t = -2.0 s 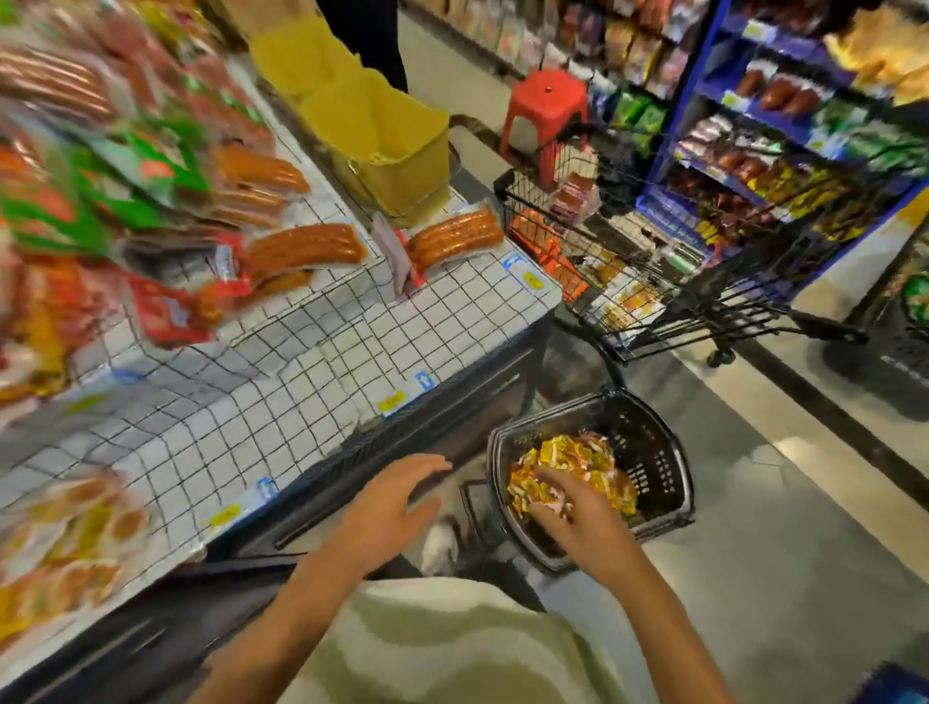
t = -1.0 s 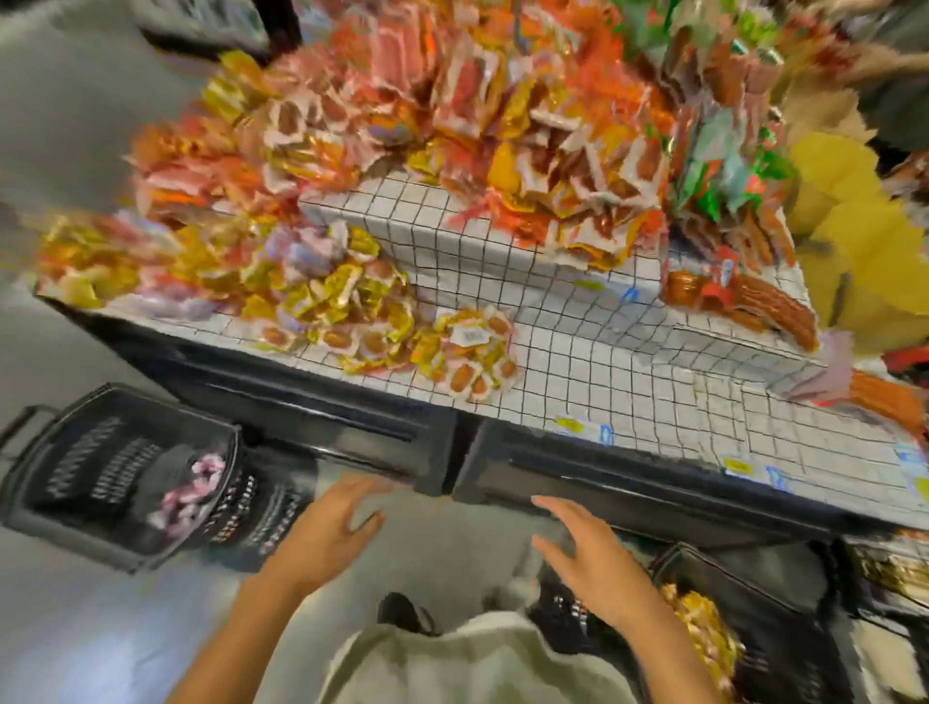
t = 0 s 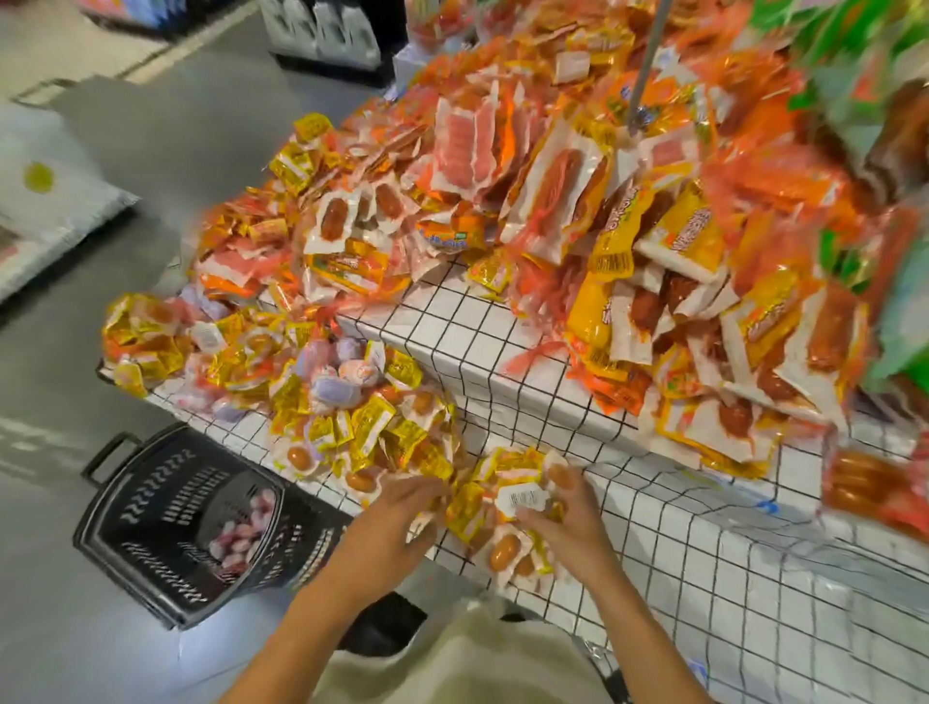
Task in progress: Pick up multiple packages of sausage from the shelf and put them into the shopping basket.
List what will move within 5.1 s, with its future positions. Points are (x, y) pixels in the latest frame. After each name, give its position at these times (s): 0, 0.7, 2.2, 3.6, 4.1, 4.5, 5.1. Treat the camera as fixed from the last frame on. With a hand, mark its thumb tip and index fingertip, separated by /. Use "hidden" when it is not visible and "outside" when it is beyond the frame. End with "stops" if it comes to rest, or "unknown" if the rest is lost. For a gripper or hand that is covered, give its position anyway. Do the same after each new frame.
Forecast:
net bag of yellow sausage packs with barcode tag: (511, 515) (506, 506) (260, 426) (305, 437) (307, 448) (339, 474) (409, 495)
net bag of yellow sausage packs: (404, 443) (404, 443) (404, 443) (404, 443) (405, 470) (477, 479) (523, 506)
left hand: (440, 524)/(455, 487) (467, 549)/(497, 489) (227, 395)/(257, 374) (280, 396)/(301, 386) (285, 417)/(305, 406) (312, 449)/(333, 448) (395, 454)/(417, 447)
right hand: (516, 513)/(552, 469) (492, 494)/(528, 487) (398, 438)/(442, 435) (450, 450)/(454, 452) (419, 472)/(431, 451) (525, 476)/(512, 484) (526, 491)/(549, 491)

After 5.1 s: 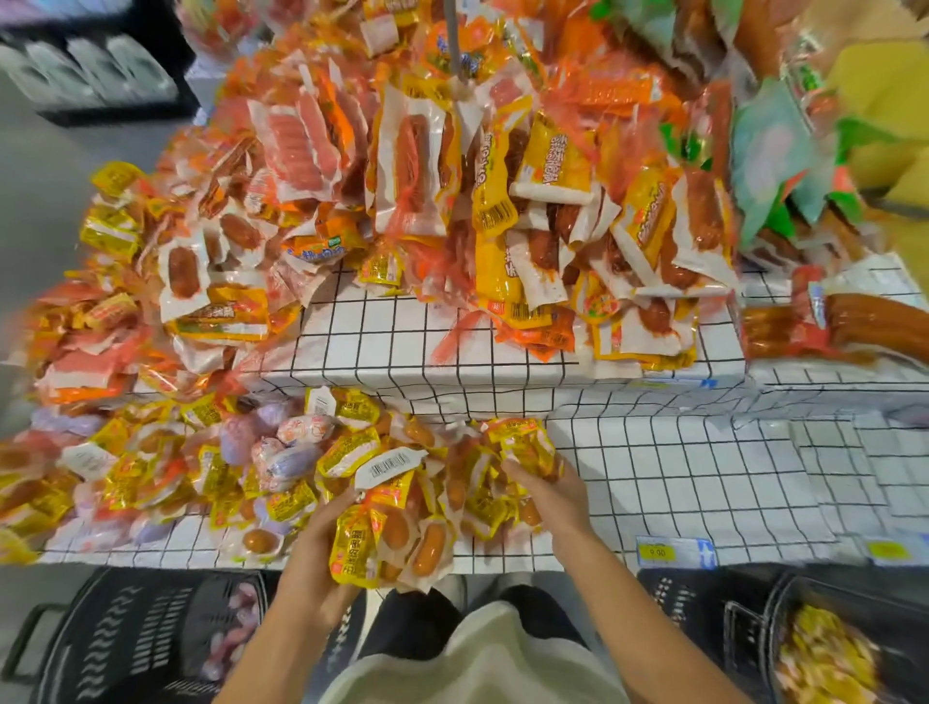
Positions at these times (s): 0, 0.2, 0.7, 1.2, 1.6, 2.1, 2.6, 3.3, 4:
net bag of yellow sausage packs with barcode tag: (389, 523) (374, 518) (492, 516) outside outside outside (872, 652) (827, 645) (809, 662)
net bag of yellow sausage packs: (504, 479) (517, 484) (687, 630) outside outside outside outside outside outside
left hand: (357, 490)/(377, 472) (345, 485)/(368, 466) (476, 492)/(494, 472) outside/(861, 671) outside outside (877, 646)/(875, 633) (803, 637)/(808, 632) outside
right hand: (501, 465)/(521, 454) (517, 482)/(529, 469) (697, 638)/(727, 608) outside outside outside outside outside outside

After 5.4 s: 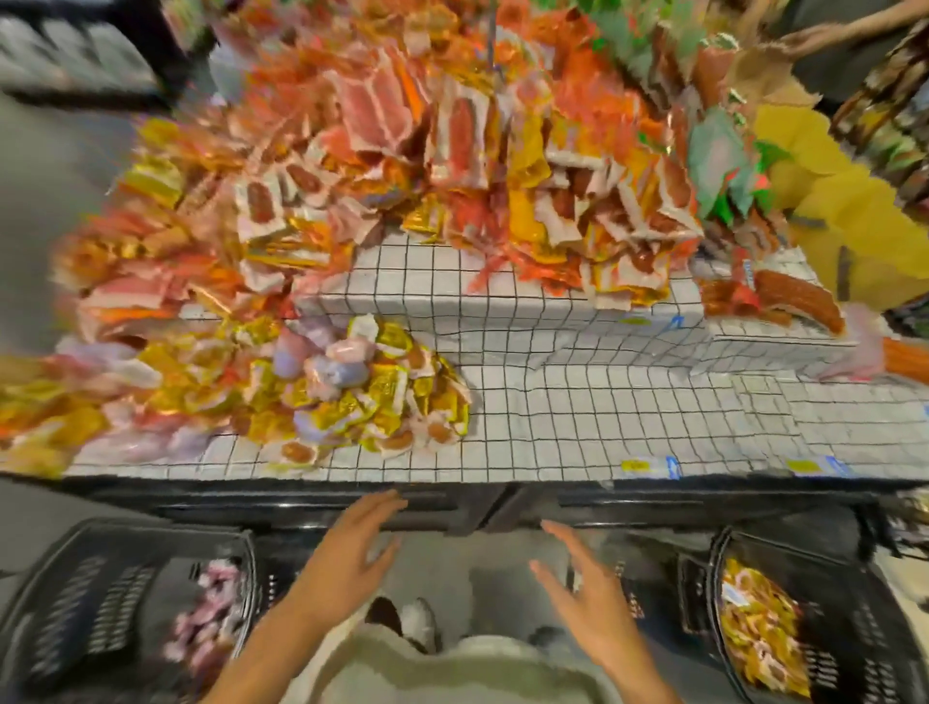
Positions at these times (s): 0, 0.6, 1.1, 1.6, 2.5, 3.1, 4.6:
net bag of yellow sausage packs: (418, 409) (418, 409) (409, 404) (415, 415) (357, 397) (259, 415) (419, 383)
net bag of yellow sausage packs: (374, 363) (374, 363) (374, 363) (374, 363) (384, 382) (390, 394) (554, 374)
left hand: (395, 542)/(403, 499) (332, 513)/(329, 479) (332, 472)/(328, 443) (307, 448)/(319, 426) (328, 404)/(371, 411) (257, 424)/(271, 408) (425, 392)/(415, 384)
right hand: (529, 568)/(536, 526) (458, 469)/(456, 432) (414, 422)/(436, 373) (428, 415)/(437, 408) (351, 391)/(368, 361) (408, 387)/(423, 390) (594, 367)/(577, 364)

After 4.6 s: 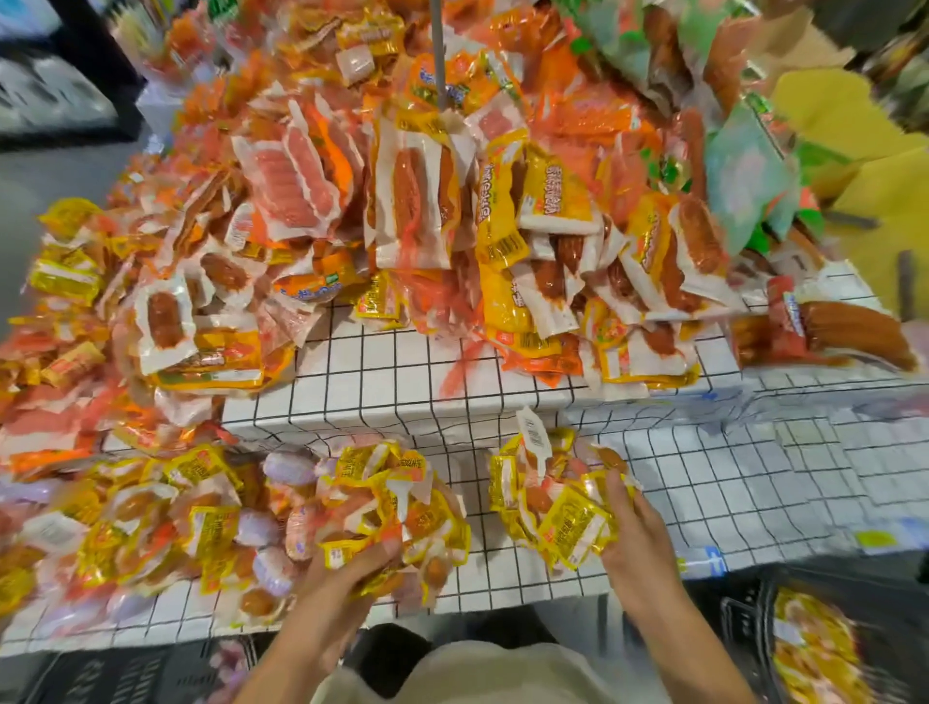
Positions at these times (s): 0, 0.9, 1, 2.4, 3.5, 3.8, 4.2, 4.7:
net bag of yellow sausage packs: (392, 520) (533, 530) (573, 549) outside (855, 636) stops
net bag of yellow sausage packs: (559, 494) (708, 696) outside outside (888, 699) stops
left hand: (396, 549)/(388, 515) (526, 568)/(534, 533) (565, 583)/(576, 537) outside (862, 647)/(863, 630) (850, 645)/(854, 629) (881, 661)/(892, 647) outside
right hand: (609, 476)/(587, 463) outside outside outside outside outside outside outside

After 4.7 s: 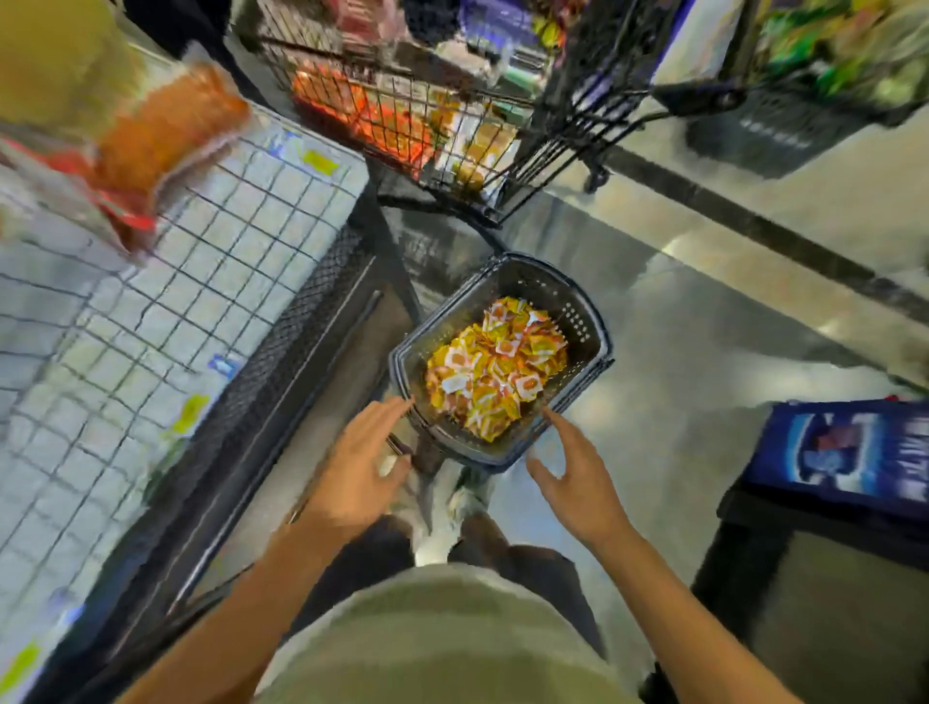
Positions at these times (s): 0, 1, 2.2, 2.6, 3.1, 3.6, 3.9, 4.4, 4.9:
left hand: (405, 457)/(409, 402) outside outside outside outside outside outside unknown
right hand: (525, 452)/(543, 409) outside outside outside outside outside outside outside outside

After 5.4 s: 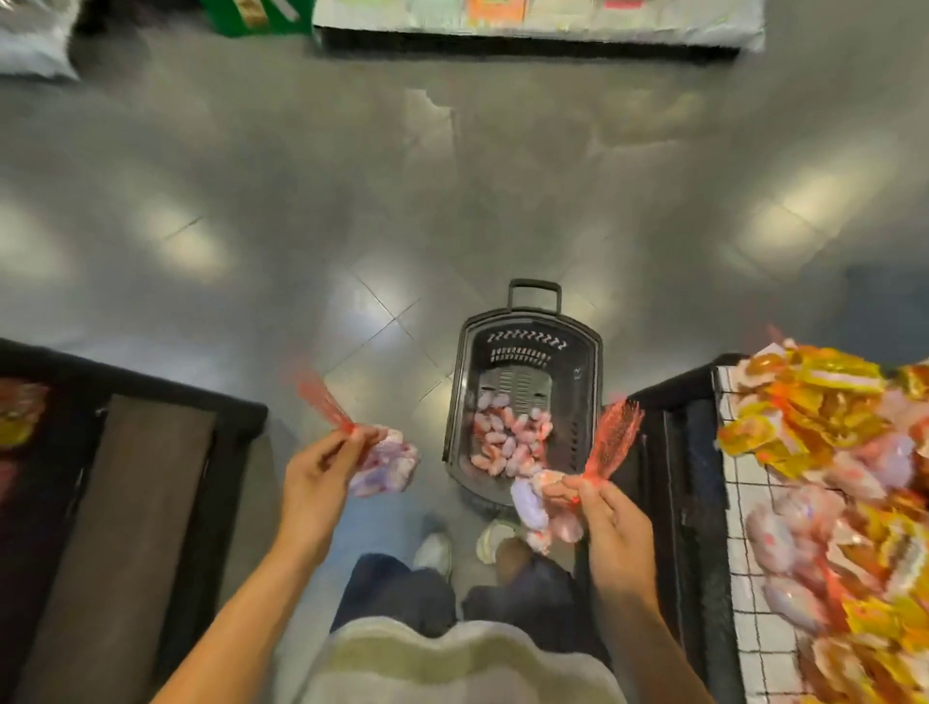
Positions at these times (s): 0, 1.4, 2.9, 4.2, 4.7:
red net bag of pink and purple mini sausages: (549, 508) (532, 405) (558, 439) stops
red net bag of pink and purple mini sausages: (382, 462) (502, 385) (535, 394) stops
left hand: (364, 436)/(382, 431) (495, 377)/(502, 378) (558, 467)/(588, 444) outside (812, 676)/outside
right hand: (581, 481)/(556, 478) (539, 401)/(533, 397) (624, 585)/(652, 557) outside outside

